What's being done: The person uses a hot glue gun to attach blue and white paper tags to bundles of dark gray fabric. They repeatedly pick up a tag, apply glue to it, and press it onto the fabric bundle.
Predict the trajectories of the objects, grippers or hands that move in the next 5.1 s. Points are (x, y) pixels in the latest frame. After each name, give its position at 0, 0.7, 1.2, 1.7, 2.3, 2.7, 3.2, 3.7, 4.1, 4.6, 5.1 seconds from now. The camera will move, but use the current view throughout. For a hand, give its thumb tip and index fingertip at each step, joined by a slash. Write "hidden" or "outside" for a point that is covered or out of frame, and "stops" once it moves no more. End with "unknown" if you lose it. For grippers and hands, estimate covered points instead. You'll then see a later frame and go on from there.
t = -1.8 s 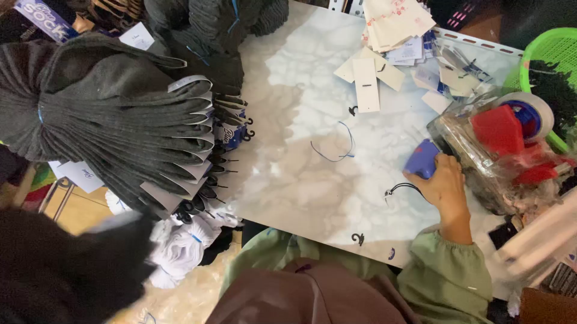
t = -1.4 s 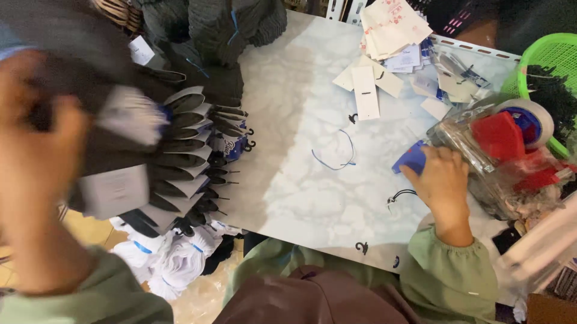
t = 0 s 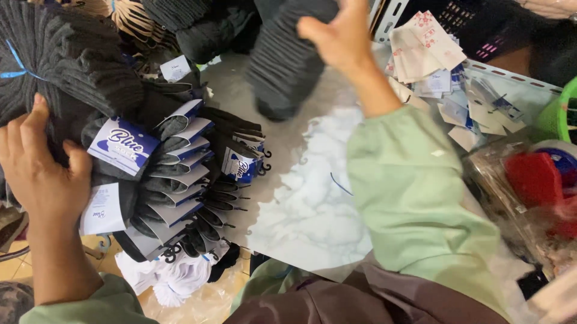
bundle of labeled dark socks: (81, 99) (255, 181) stops
tied bundle of dark gray socks: (287, 59) (355, 181) (356, 218) (372, 263) (368, 260) (365, 259) (372, 262) (364, 261) (359, 261) (362, 262) (371, 254)
small pale green scissors: hidden (481, 238) (481, 238) (467, 239) (474, 239) (480, 238) (380, 231) (377, 231) (376, 233) (375, 230) (473, 266)
blue tie string: hidden (354, 131) (341, 169) (361, 202) (358, 209) (347, 215) (361, 217) (360, 218) (354, 212) (357, 213) (317, 190)
right hand: (305, 26)/(313, 10) (336, 238)/(337, 225) (364, 288)/(365, 276) (459, 243)/(461, 241) (488, 278)/(495, 267) (505, 289)/(516, 285) (395, 238)/(391, 230) (373, 237)/(388, 225) (373, 241)/(387, 230) (372, 234)/(383, 229) (459, 258)/(459, 251)

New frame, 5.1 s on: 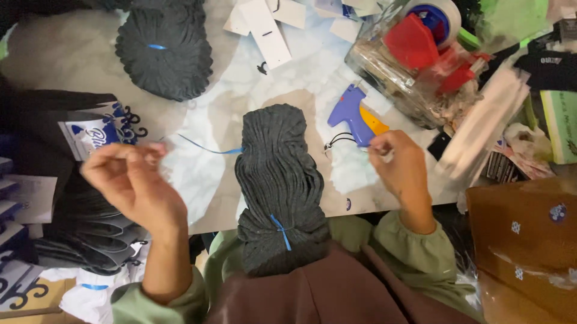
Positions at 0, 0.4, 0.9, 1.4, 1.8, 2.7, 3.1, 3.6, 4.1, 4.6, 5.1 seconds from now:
tied bundle of dark gray socks: (281, 187) (281, 189) (219, 200) (247, 195) (240, 198) (224, 212) (223, 202) (221, 196) (217, 204) (222, 209) outside
blue and white label card: hidden hidden hidden hidden hidden outside outside outside (320, 28) stops
bunch of white-backed label cards: (352, 14) (352, 14) (352, 14) (352, 14) outside (270, 79) (270, 79) (270, 79) (257, 80) (275, 102) (275, 102)
left hand: (142, 150)/(130, 151) (291, 169)/(251, 127) (227, 170)/(217, 132) (227, 165)/(225, 144) (250, 187)/(223, 134) (210, 195)/(203, 156) (215, 186)/(205, 185) (216, 183)/(210, 182) (215, 188)/(203, 176) (216, 194)/(204, 188) (206, 201)/(173, 160)
right hand: (372, 152)/(370, 145) (369, 63)/(375, 58) (391, 37)/(391, 34) unknown

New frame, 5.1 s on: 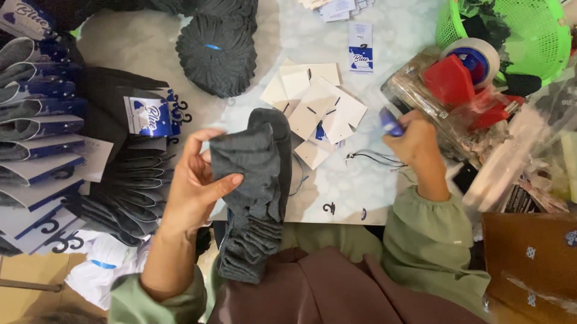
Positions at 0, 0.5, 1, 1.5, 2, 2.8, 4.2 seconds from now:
blue tagging gun with orange trigger: (391, 123) (312, 124) (410, 86) (314, 137) (331, 130) (301, 163) (312, 157)
pair of dark gray socks: (247, 171) (248, 156) (264, 161) (264, 183) (268, 177) (269, 179) (281, 182)
blue and white label card with hook: hidden hidden (351, 108) (283, 147) (284, 133) (266, 122) (257, 131)
white plastic fastener strip: hidden hidden (424, 26) hidden hidden (265, 137) (275, 135)
left hand: (247, 179)/(223, 139) (244, 122)/(236, 106) (276, 129)/(274, 115) (270, 141)/(287, 129) (265, 145)/(264, 138) (257, 152)/(256, 140) (268, 160)/(266, 133)
right hand: (385, 134)/(402, 123) (322, 132)/(317, 115) (367, 92)/(366, 78) (286, 150)/(304, 109) (301, 128)/(319, 105) (282, 159)/(291, 166) (289, 155)/(295, 180)

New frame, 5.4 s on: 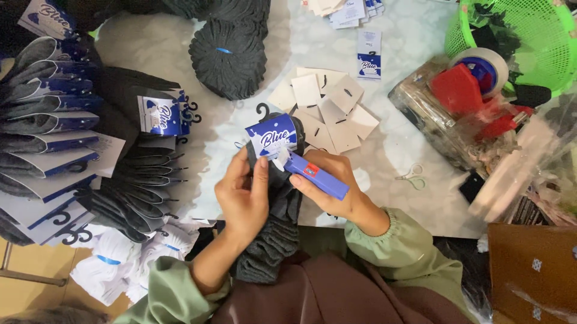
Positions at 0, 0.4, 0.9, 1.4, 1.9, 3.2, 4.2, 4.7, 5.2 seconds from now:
blue tagging gun with orange trigger: (314, 176) (319, 173) (320, 168) (356, 177) (339, 176) (352, 182) (341, 261) (331, 282) (337, 270)
pair of dark gray socks: (279, 184) (286, 186) (284, 184) (275, 177) (277, 181) (294, 179) (305, 279) (304, 303) hidden
blue and white label card with hook: (272, 137) (283, 135) (281, 134) (251, 136) (262, 138) (289, 144) (310, 242) (301, 268) (309, 242)
white plastic fastener strip: (281, 157) (283, 155) (299, 143) (339, 157) (316, 152) (358, 151) (336, 207) (318, 242) (331, 224)
left hand: (263, 156)/(259, 140) (282, 169)/(271, 138) (283, 162)/(295, 140) (249, 155)/(223, 126) (256, 157)/(238, 135) (293, 180)/(294, 170) (330, 285)/(322, 289) (332, 312)/(320, 318) (341, 292)/(309, 295)
right hand: (295, 174)/(305, 185) (296, 171)/(312, 180) (312, 159)/(304, 187) (339, 175)/(337, 198) (333, 184)/(312, 177) (345, 186)/(346, 176) (328, 293)/(334, 275) (343, 317)/(341, 293) (352, 315)/(355, 304)

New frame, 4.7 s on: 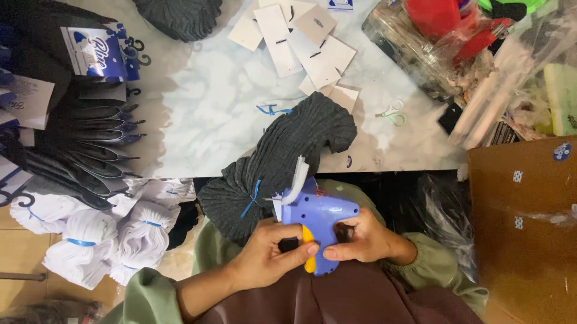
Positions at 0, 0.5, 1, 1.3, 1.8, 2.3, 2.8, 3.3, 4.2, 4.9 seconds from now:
blue tagging gun with orange trigger: (314, 218) (319, 207) (332, 217) (341, 221) (333, 226) (334, 227) (335, 225) (342, 227) (333, 216) (329, 218)
pair of dark gray socks: (287, 241) hidden hidden hidden hidden hidden hidden hidden (311, 199) (318, 198)
blue and white label card with hook: (280, 207) (288, 182) (314, 182) (327, 187) (326, 188) (329, 195) (327, 192) (336, 199) (323, 181) (320, 183)
white plastic fastener strip: (297, 180) (309, 160) (348, 179) (376, 183) (356, 195) (505, 163) hidden hidden (364, 207) (355, 213)
left hand: (316, 245)/(305, 254) (325, 227)/(292, 235) (333, 238)/(300, 236) (335, 242)/(308, 239) (336, 249)/(314, 244) (332, 252)/(318, 246) (344, 249)/(330, 229) (343, 253)/(327, 233) (342, 236)/(338, 204) (335, 227)/(326, 207)
right hand: (329, 250)/(325, 230) (338, 248)/(340, 237) (347, 178)/(341, 173) (371, 179)/(362, 176) (358, 191)/(353, 186) (490, 185)/(511, 175) (332, 204)/(341, 181) (338, 179)/(333, 178) (364, 206)/(358, 198) (378, 235)/(351, 183)

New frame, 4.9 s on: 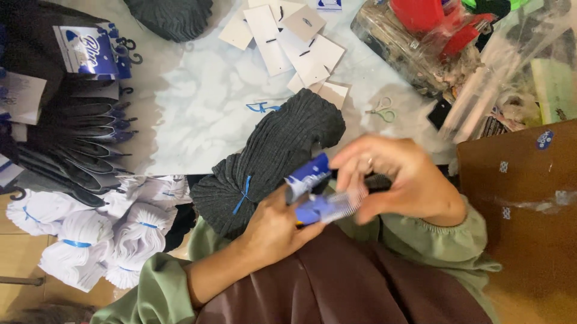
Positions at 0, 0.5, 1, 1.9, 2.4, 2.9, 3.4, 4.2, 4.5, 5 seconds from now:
blue tagging gun with orange trigger: (317, 211) (374, 159) (377, 170) (342, 189) (353, 182) (335, 189) (355, 180) (347, 175) (341, 190) (370, 127)
pair of dark gray socks: (307, 192) (291, 177) (299, 185) (285, 179) (285, 177) (278, 166) (278, 170) (285, 180) (287, 180) (285, 173)
blue and white label card with hook: (307, 176) (276, 146) (285, 149) (267, 140) (261, 141) (267, 135) (269, 136) (288, 141) (289, 143) (279, 132)
white plastic fastener strip: (343, 205) (387, 127) (376, 150) (333, 170) (352, 170) (325, 182) (363, 164) (345, 155) (338, 180) hidden
left hand: (323, 220)/(314, 200) (310, 183)/(290, 198) (300, 179)/(266, 200) (298, 173)/(267, 191) (293, 169)/(262, 191) (296, 168)/(256, 150) (294, 172)/(262, 148) (299, 170)/(301, 170) (293, 167)/(294, 170) (281, 168)/(276, 153)
right hand: (357, 219)/(333, 172) (375, 183)/(347, 161) (354, 197)/(360, 149) (324, 200)/(336, 173) (326, 200)/(339, 170) (314, 217)/(312, 185) (346, 201)/(332, 187) (332, 194)/(330, 163) (327, 216)/(321, 190) (350, 138)/(375, 109)

